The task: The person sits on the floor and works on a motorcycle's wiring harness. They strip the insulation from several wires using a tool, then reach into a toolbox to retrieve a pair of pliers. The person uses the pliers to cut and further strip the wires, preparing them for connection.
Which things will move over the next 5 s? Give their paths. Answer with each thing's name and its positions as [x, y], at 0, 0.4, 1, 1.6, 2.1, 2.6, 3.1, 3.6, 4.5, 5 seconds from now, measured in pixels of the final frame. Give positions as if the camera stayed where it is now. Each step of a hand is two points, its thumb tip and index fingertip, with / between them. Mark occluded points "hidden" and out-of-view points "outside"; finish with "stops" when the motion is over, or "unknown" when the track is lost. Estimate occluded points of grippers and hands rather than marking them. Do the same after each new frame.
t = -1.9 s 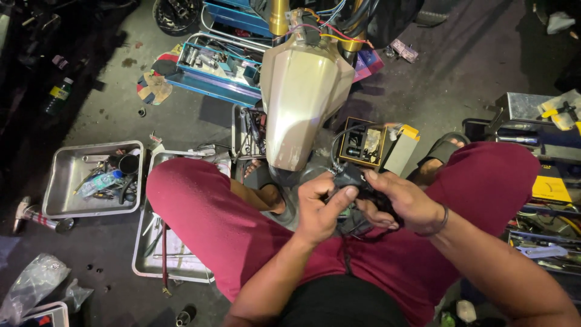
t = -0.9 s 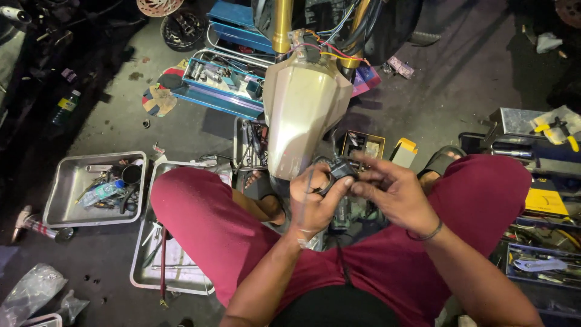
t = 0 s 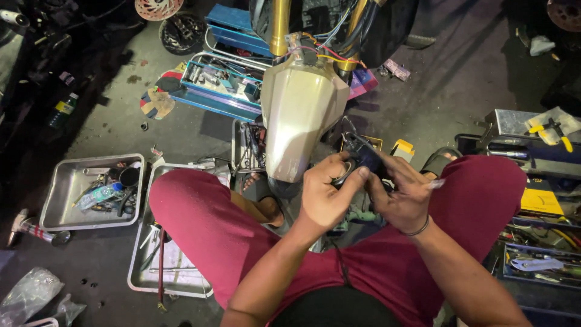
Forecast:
black wiring module with cables: [365, 156] [361, 162] [355, 192] [373, 195] [363, 210] [373, 189] [379, 164] [375, 185] [360, 180] [368, 194]
roll of black electrical tape: hidden hidden hidden [353, 181] [354, 166] [363, 172] hidden hidden [358, 209] [347, 198]
left hand: [363, 168]/[346, 191] [355, 173]/[334, 200] [342, 207]/[337, 200] [368, 214]/[374, 166] [366, 191]/[361, 143] [359, 230]/[343, 214] [366, 210]/[373, 209] [378, 203]/[364, 148] [347, 203]/[362, 188] [352, 205]/[354, 177]
right hand: [365, 169]/[370, 155] [366, 174]/[370, 160] [355, 212]/[342, 168] [373, 216]/[371, 199] [369, 224]/[377, 208] [390, 190]/[387, 200] [397, 167]/[381, 172] [392, 184]/[382, 198] [376, 182]/[370, 193] [370, 196]/[366, 201]

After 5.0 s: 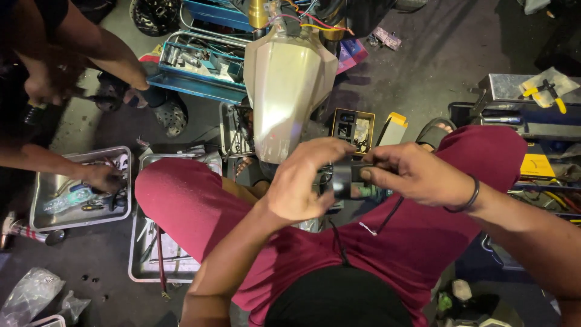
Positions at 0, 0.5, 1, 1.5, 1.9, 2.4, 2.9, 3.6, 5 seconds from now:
black wiring module with cables: [361, 171] [365, 170] [355, 188] [360, 168] [359, 158] [359, 150] [370, 167] [352, 175] [353, 156]
roll of black electrical tape: [340, 177] [342, 150] [324, 148] [335, 168] [343, 183] [345, 185] [351, 156] [342, 147] [354, 188]
left hand: [345, 184]/[346, 154] [362, 175]/[358, 122] [346, 160]/[345, 128] [354, 195]/[356, 156] [358, 219]/[350, 128] [343, 188]/[355, 166] [349, 178]/[363, 132] [348, 156]/[355, 141] [355, 207]/[366, 170]
right hand: [363, 173]/[360, 179] [358, 183]/[358, 182] [366, 189]/[365, 189] [378, 166]/[365, 173] [374, 155]/[363, 161] [377, 149]/[365, 156] [361, 178]/[356, 166] [366, 178]/[359, 171] [367, 151]/[362, 161]

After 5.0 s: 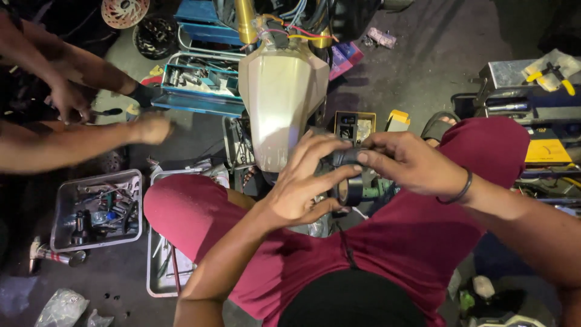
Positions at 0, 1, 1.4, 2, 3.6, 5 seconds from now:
black wiring module with cables: [348, 158] [353, 178] [334, 163] [337, 168] [366, 178] [356, 125]
roll of black electrical tape: [350, 190] [348, 158] hidden hidden [444, 253] [399, 144]
left hand: [353, 209]/[359, 171] [355, 195]/[350, 164] [342, 170]/[338, 156] [337, 173]/[340, 162] [373, 186]/[363, 166] [367, 128]/[366, 115]
right hand: [361, 153]/[358, 162] [362, 187]/[367, 180] [350, 174]/[347, 139] [350, 186]/[361, 183] [435, 268]/[426, 249] [376, 161]/[377, 160]

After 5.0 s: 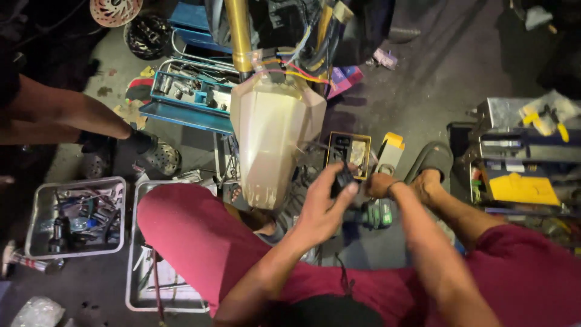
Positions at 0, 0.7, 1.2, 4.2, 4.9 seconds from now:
black wiring module with cables: [343, 180] [366, 254] [436, 246] hidden hidden
yellow-handled wire stripper with plastic bag: [547, 114] [547, 114] [547, 114] [547, 114] [519, 106]
flat yellow and black box: [523, 184] [523, 184] [523, 184] [489, 197] [507, 183]
left hand: [354, 186]/[354, 169] [357, 262]/[353, 257] [397, 265]/[394, 262] unknown
right hand: [365, 187]/[366, 185] [401, 233]/[391, 228] [455, 256]/[450, 254] [477, 209]/[497, 219] [512, 100]/[554, 110]

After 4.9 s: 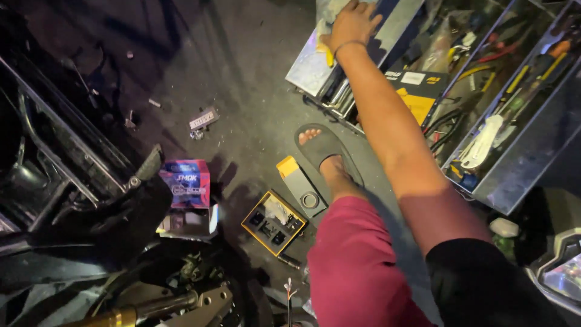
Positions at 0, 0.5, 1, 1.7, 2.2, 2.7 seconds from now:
black wiring module with cables: hidden [304, 326] outside [321, 325] [316, 312] [313, 311]
yellow-handled wire stripper with plastic bag: [330, 36] [312, 119] [295, 194] [287, 233] stops
metal toolbox lid: [313, 62] [313, 62] [313, 62] [313, 62] [302, 33] [293, 46]
right hand: [321, 36]/[358, 0] [282, 156]/[288, 151] [297, 198]/[303, 181] [301, 117]/[318, 112] [284, 89]/[288, 67] [431, 100]/[416, 81]

